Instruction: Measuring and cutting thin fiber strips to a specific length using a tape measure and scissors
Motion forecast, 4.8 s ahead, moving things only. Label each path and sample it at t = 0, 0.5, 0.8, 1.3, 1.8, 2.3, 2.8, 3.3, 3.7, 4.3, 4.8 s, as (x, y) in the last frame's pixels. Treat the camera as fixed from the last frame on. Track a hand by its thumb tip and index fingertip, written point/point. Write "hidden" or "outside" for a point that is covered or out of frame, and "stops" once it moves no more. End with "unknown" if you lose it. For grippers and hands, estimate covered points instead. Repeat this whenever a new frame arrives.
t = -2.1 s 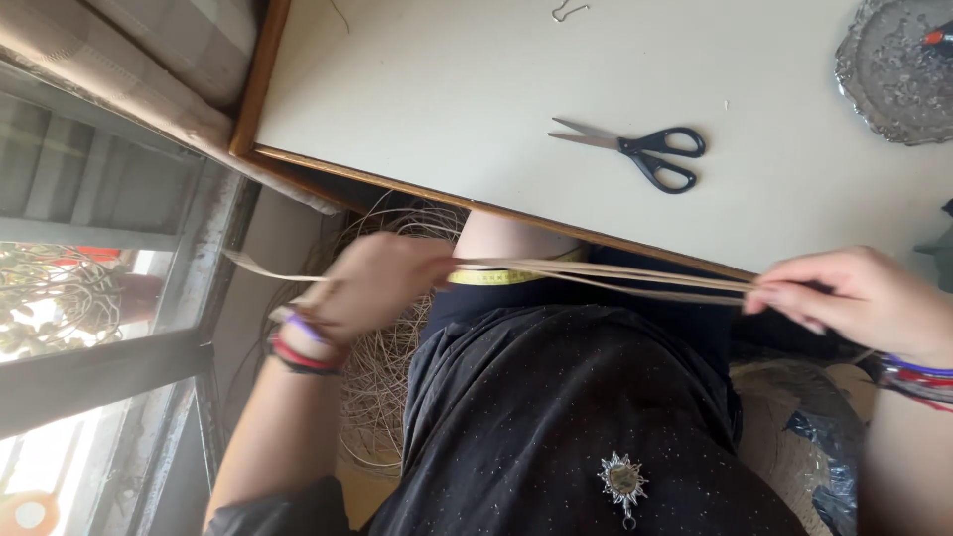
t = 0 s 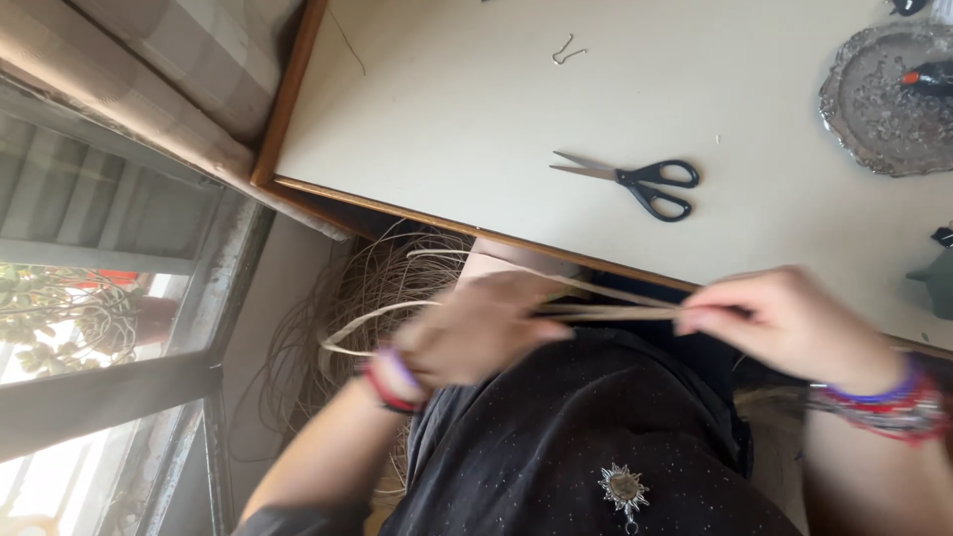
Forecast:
black-handled scissors: (628, 179) (628, 179) (628, 179) (628, 179) (628, 179) (628, 179) (628, 179) (628, 179) (628, 179) (615, 185) (529, 291)
bundle of thin tan fiber strips: (596, 313) (543, 297) (608, 316) (612, 313) (611, 318) (602, 317) (595, 315) (555, 307) (583, 278) (499, 261) (481, 285)
left hand: (493, 333)/(555, 290) (454, 312)/(465, 314) (573, 320)/(566, 324) (585, 330)/(578, 330) (603, 327)/(587, 317) (614, 327)/(598, 317) (608, 332)/(603, 278) (527, 315)/(519, 318) (578, 294)/(568, 304) (499, 265)/(507, 296) (482, 293)/(493, 312)
right hand: (696, 320)/(680, 329) (723, 312)/(707, 324) (673, 317)/(661, 326) (653, 318)/(643, 323) (633, 316)/(625, 323) (615, 319)/(612, 325) (607, 316)/(606, 324) (659, 310)/(653, 328) (632, 249)/(626, 239) (642, 223)/(633, 177) (554, 345)/(528, 318)

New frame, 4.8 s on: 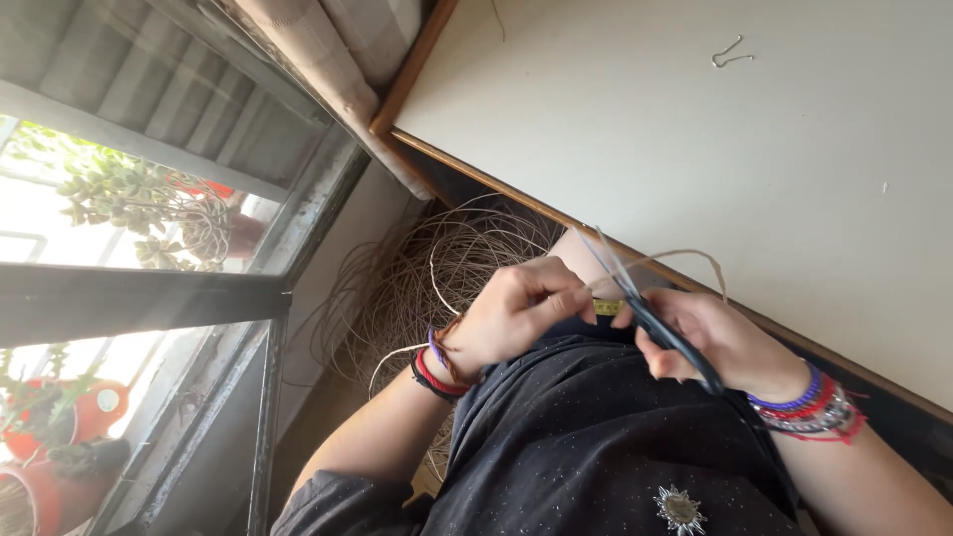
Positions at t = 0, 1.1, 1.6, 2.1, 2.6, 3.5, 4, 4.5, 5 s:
black-handled scissors: (640, 307) (715, 211) (726, 214) stops
bundle of thin tan fiber strips: (587, 287) (623, 285) (615, 234) (643, 240) (652, 262) (692, 331) (712, 355) (665, 316) (664, 318)
left hand: (587, 296)/(591, 317) (620, 296)/(637, 317) (626, 223)/(662, 223) (648, 238)/(674, 225) (615, 219)/(622, 229) (658, 343)/(625, 343) (717, 366)/(711, 311) (542, 319)/(553, 311) (579, 294)/(553, 300)
right hand: (650, 368)/(618, 331) (735, 256)/(732, 210) (642, 263)/(629, 282) (644, 267)/(638, 309) (688, 295)/(676, 332) (776, 354)/(795, 375) (744, 362)/(760, 378) (841, 366)/(839, 385) (863, 365)/(854, 383)

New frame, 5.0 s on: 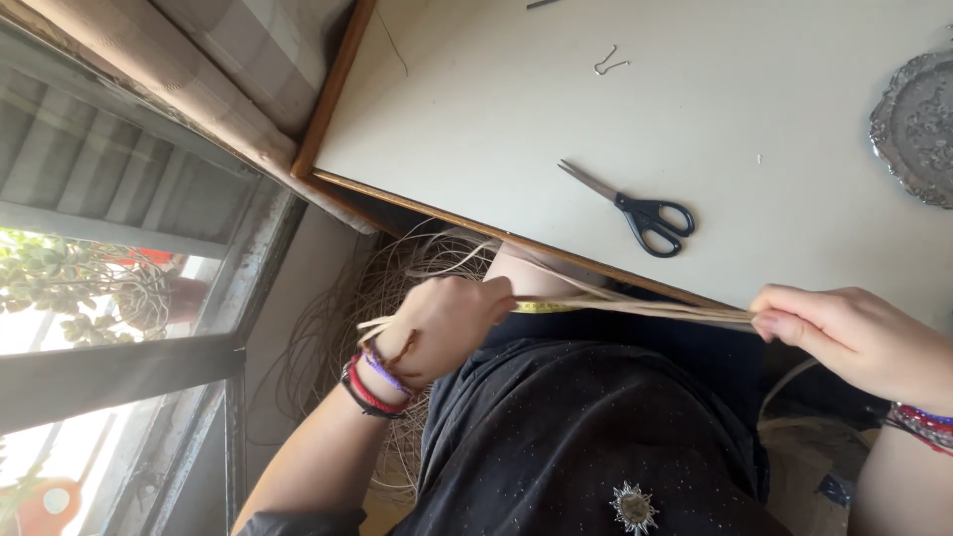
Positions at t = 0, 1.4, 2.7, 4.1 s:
bundle of thin tan fiber strips: (596, 305) (568, 296) (532, 293) (571, 305)
left hand: (516, 296)/(493, 307) (471, 298)/(463, 302) (498, 301)/(504, 296) (556, 317)/(552, 308)
right hand: (770, 316)/(767, 334) (774, 319)/(769, 338) (672, 303)/(676, 312) (657, 309)/(661, 324)

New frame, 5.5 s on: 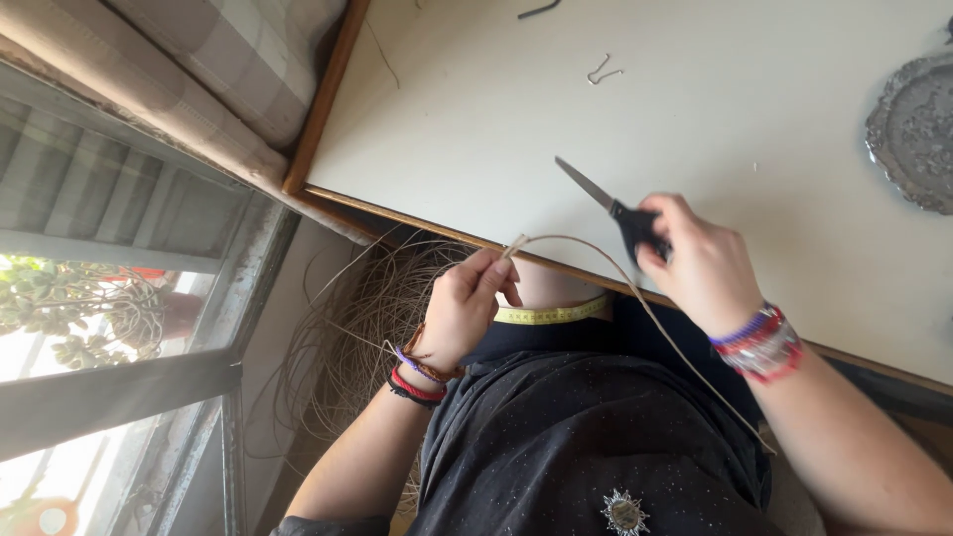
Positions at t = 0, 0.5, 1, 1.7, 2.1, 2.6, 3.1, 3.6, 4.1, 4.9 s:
black-handled scissors: (622, 214) (600, 288) (610, 299) (633, 214) stops
bundle of thin tan fiber strips: (503, 259) (554, 276) (575, 298) (571, 258) (551, 238) (577, 246) (590, 280) (649, 325) (624, 307) (609, 288)
left hand: (505, 260)/(519, 279) (553, 281)/(562, 296) (567, 306)/(579, 334) (567, 273)/(588, 290) (552, 243)/(569, 232) (585, 249)/(600, 243) (573, 255)/(572, 263) (473, 244)/(433, 197) (541, 310)/(569, 306) (495, 293)/(505, 284)
right hand: (643, 251)/(646, 210) (600, 329)/(587, 317) (617, 333)/(606, 342) (599, 280)/(595, 252) (580, 272)/(575, 268) (579, 268)/(561, 273) (608, 290)/(605, 321) (692, 334)/(717, 356) (687, 322)/(713, 338) (711, 310)/(729, 324)

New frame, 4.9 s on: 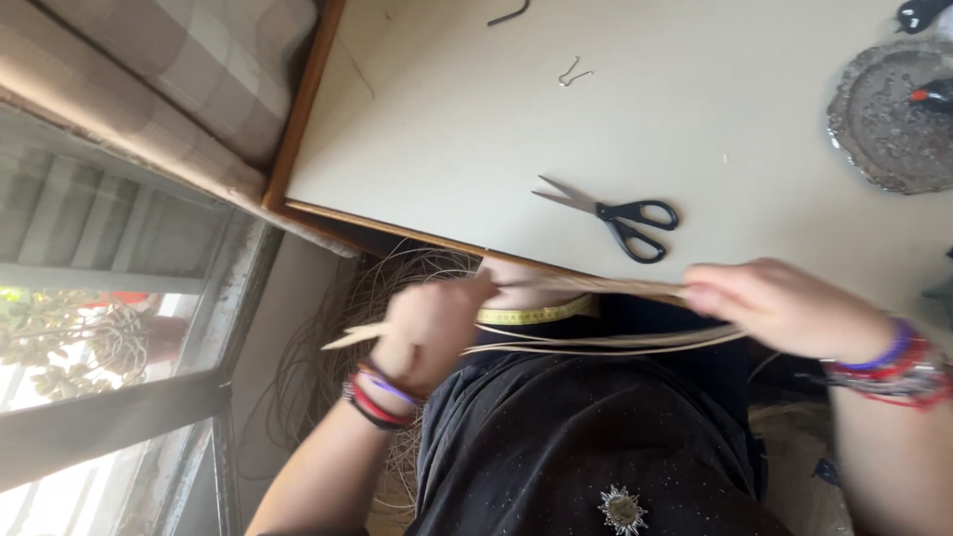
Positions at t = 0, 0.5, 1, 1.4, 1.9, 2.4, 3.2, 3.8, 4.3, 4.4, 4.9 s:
bundle of thin tan fiber strips: (588, 286) (623, 317) (603, 314) (584, 281) (586, 292) (612, 312) (590, 302) (589, 297) (594, 316) (575, 313) (569, 314)
left hand: (478, 298)/(487, 288) (613, 324)/(580, 319) (535, 344)/(554, 310) (455, 301)/(455, 297) (516, 301)/(508, 296) (617, 339)/(592, 317) (503, 319)/(530, 307) (537, 310)/(510, 306) (597, 328)/(574, 319) (545, 324)/(536, 322) (562, 345)/(542, 285)
right hand: (688, 301)/(706, 314) (646, 319)/(678, 329) (661, 317)/(682, 326) (722, 287)/(745, 308) (670, 304)/(689, 314) (626, 315)/(641, 320) (690, 310)/(699, 321) (666, 305)/(670, 314) (611, 319)/(617, 327) (636, 309)/(646, 322) (609, 311)/(604, 313)

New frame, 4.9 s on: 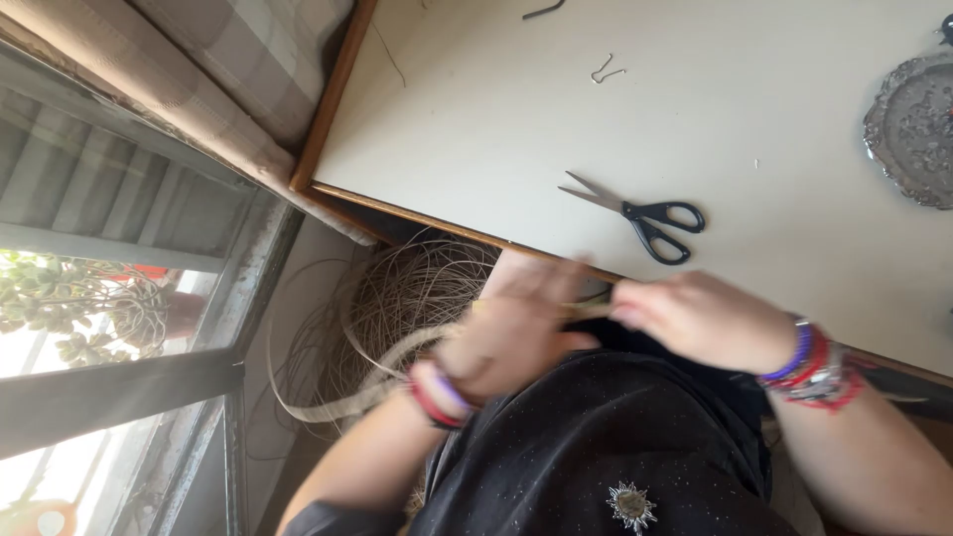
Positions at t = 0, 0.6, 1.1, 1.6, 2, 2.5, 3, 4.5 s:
black-handled scissors: (633, 211) (633, 211) (632, 204) (593, 293) (587, 279) (639, 210) (620, 177) (651, 170)
bundle of thin tan fiber strips: (588, 311) (597, 290) (521, 264) (508, 250) (543, 271) (524, 263) (346, 327) hidden
left hand: (579, 341)/(563, 280) (598, 305)/(583, 301) (527, 273)/(529, 290) (509, 260)/(509, 263) (545, 282)/(539, 281) (526, 274)/(517, 275) (449, 261)/(442, 284) (640, 234)/(649, 156)
right hand: (629, 310)/(623, 313) (638, 271)/(619, 260) (671, 241)/(661, 190) (612, 322)/(581, 330) (582, 308)/(572, 317) (630, 262)/(652, 227) (640, 207)/(631, 185) (764, 323)/(787, 189)

